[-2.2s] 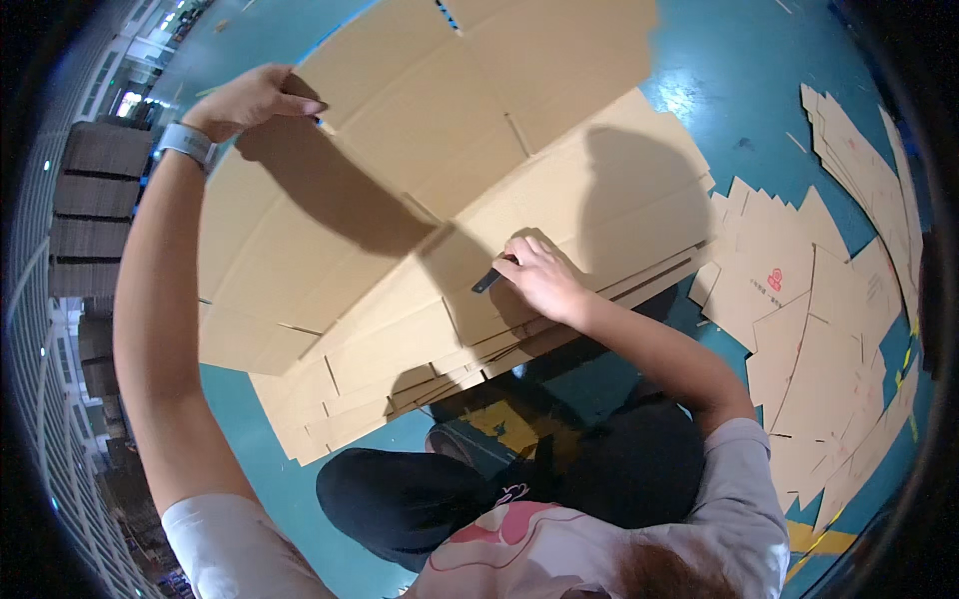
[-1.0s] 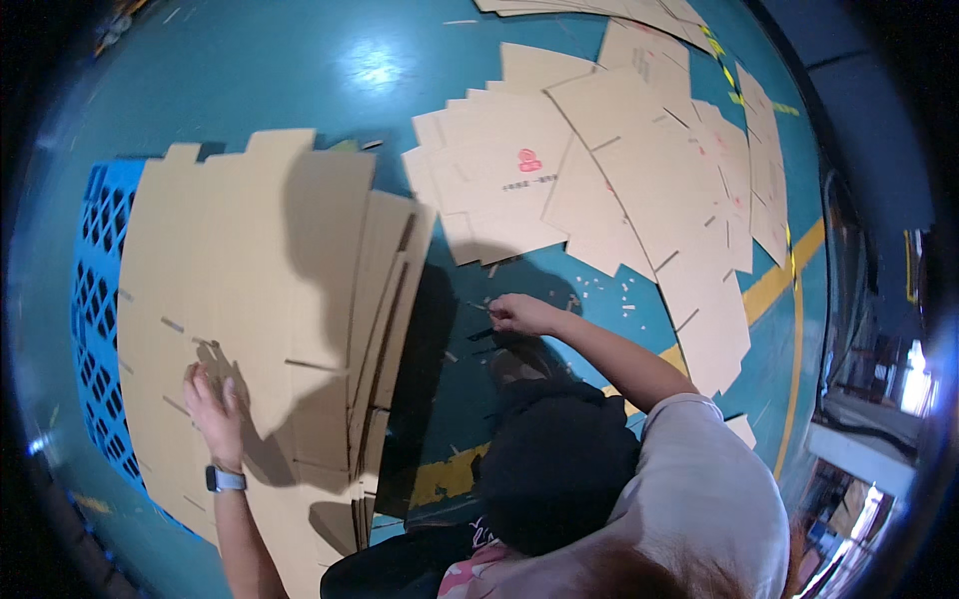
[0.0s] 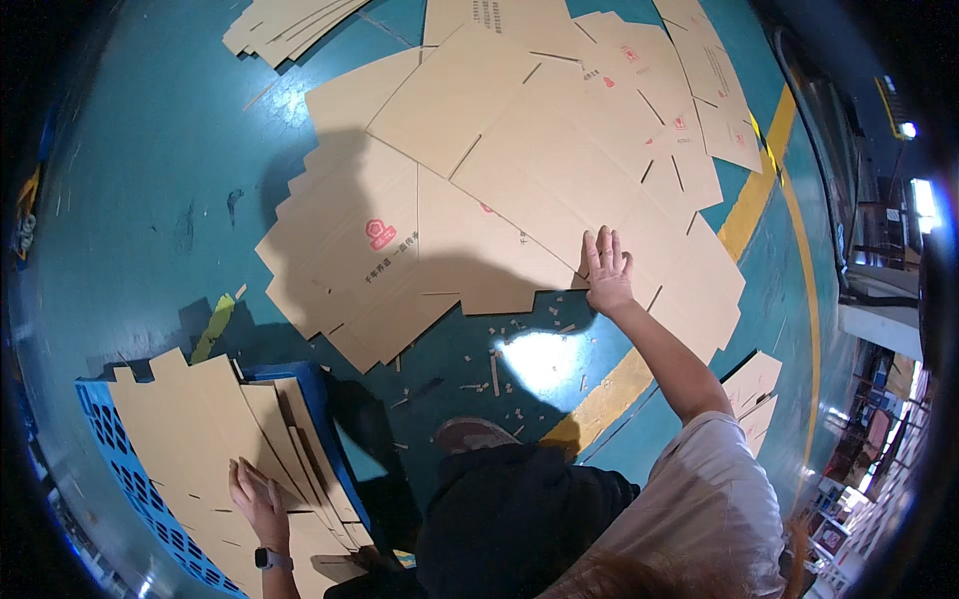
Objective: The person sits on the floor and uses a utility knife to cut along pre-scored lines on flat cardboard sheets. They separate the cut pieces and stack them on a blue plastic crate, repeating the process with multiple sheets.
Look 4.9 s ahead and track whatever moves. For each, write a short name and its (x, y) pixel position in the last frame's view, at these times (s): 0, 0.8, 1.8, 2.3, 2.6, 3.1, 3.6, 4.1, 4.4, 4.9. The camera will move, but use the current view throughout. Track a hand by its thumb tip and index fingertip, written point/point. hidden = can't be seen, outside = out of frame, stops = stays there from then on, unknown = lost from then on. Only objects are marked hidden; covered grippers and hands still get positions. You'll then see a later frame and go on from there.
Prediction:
slotted cardboard sheet: (577, 187) (678, 372) (676, 387) (676, 387) (676, 387) (676, 387) hidden hidden hidden hidden
cardboard sheet with red logos: (494, 30) (494, 30) (469, 212) (488, 314) (501, 331) (520, 312) (670, 388) (665, 377) stops
bunch of printed cardboard sheets: (367, 225) (367, 225) (367, 225) (367, 225) (367, 225) (367, 225) (367, 225) (457, 205) (461, 200) (433, 174)
left hand: (271, 484)/(240, 460) (360, 426)/(350, 398) (368, 302)/(361, 287) (454, 450)/(460, 437) (507, 431)/(510, 417) (512, 420)/(508, 391) (391, 350)/(353, 331) (368, 344)/(333, 347) (367, 334)/(341, 334) (305, 288)/(304, 259)
right hand: (594, 288)/(590, 234) (669, 327)/(673, 305) (540, 358)/(530, 354) (599, 257)/(564, 244) (602, 257)/(583, 247) (632, 277)/(620, 268) (667, 321)/(672, 313) (513, 278)/(507, 281) (514, 270)/(508, 280) (516, 213)/(496, 219)

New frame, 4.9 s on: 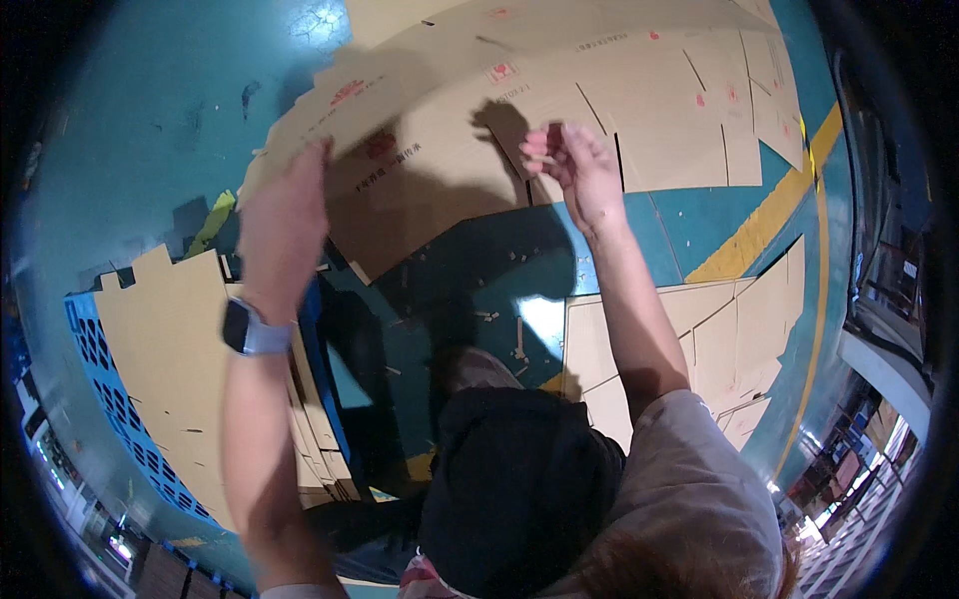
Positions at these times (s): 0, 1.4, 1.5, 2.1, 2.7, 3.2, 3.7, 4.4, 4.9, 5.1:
bunch of printed cardboard sheets: (479, 75) (351, 10) (336, 19) outside outside outside (673, 189) (742, 303) (686, 352) (686, 352)
cardboard sheet with red logos: (547, 142) (547, 142) (547, 142) (555, 103) outside (662, 5) (647, 197) (734, 304) (686, 352) (686, 352)
left hand: (314, 175)/(318, 143) (272, 63)/(267, 55) (273, 63)/(261, 54) (255, 50)/(249, 46) (295, 44)/(275, 49) (340, 94)/(325, 88) (537, 397)/(556, 337) (644, 291)/(664, 265) (268, 350)/(250, 323) (254, 433)/(228, 414)
right hand: (565, 131)/(542, 133) outside outside (588, 176)/(580, 182) outside (643, 6)/(601, 10) (611, 168)/(588, 145) (747, 335)/(734, 308) (637, 219)/(644, 207) (467, 220)/(463, 205)

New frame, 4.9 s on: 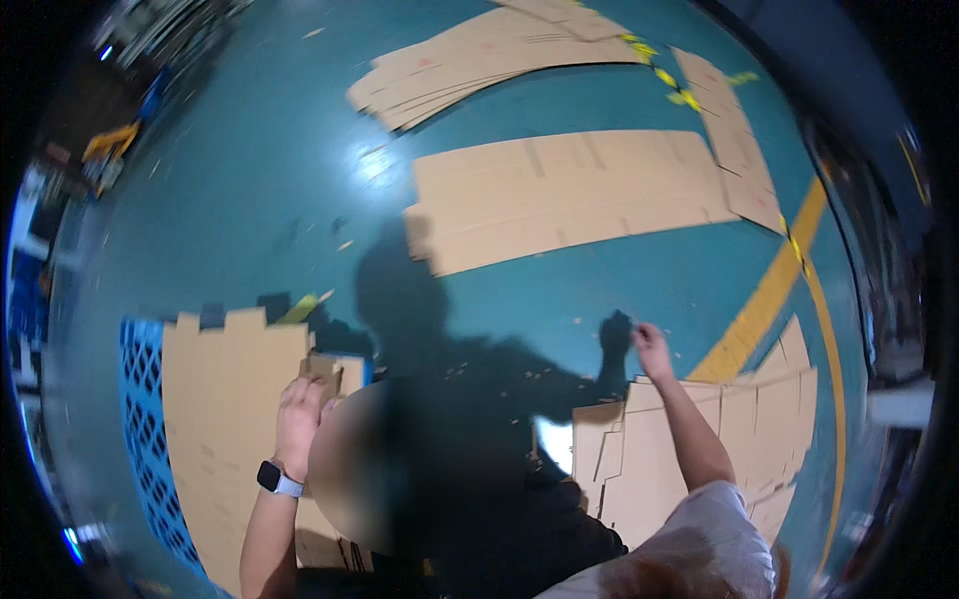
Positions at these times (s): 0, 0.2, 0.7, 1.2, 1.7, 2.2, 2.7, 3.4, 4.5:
stack of flat cardboard sheets: (262, 442) (262, 442) (262, 442) (262, 442) (262, 442) (262, 442) (262, 442) (262, 442) (338, 576)
slotted cardboard sheet: (187, 434) (187, 434) (187, 434) (187, 434) (203, 527) (185, 527) (219, 568) (316, 522) (316, 559)
left hand: (343, 403)/(335, 380) (300, 475)/(282, 453) (319, 508)/(290, 487) (250, 484)/(230, 474) (249, 503)/(221, 484) (228, 499)/(220, 490) (238, 550)/(224, 541) (326, 561)/(299, 548) (282, 532)/(268, 523)
right hand: (641, 343)/(647, 333) (503, 346)/(501, 335) (416, 382)/(419, 376) (395, 389)/(405, 395) (388, 481)/(407, 482) (363, 549)/(376, 534) (256, 460)/(265, 462) (392, 488)/(402, 472) (377, 558)/(374, 545)

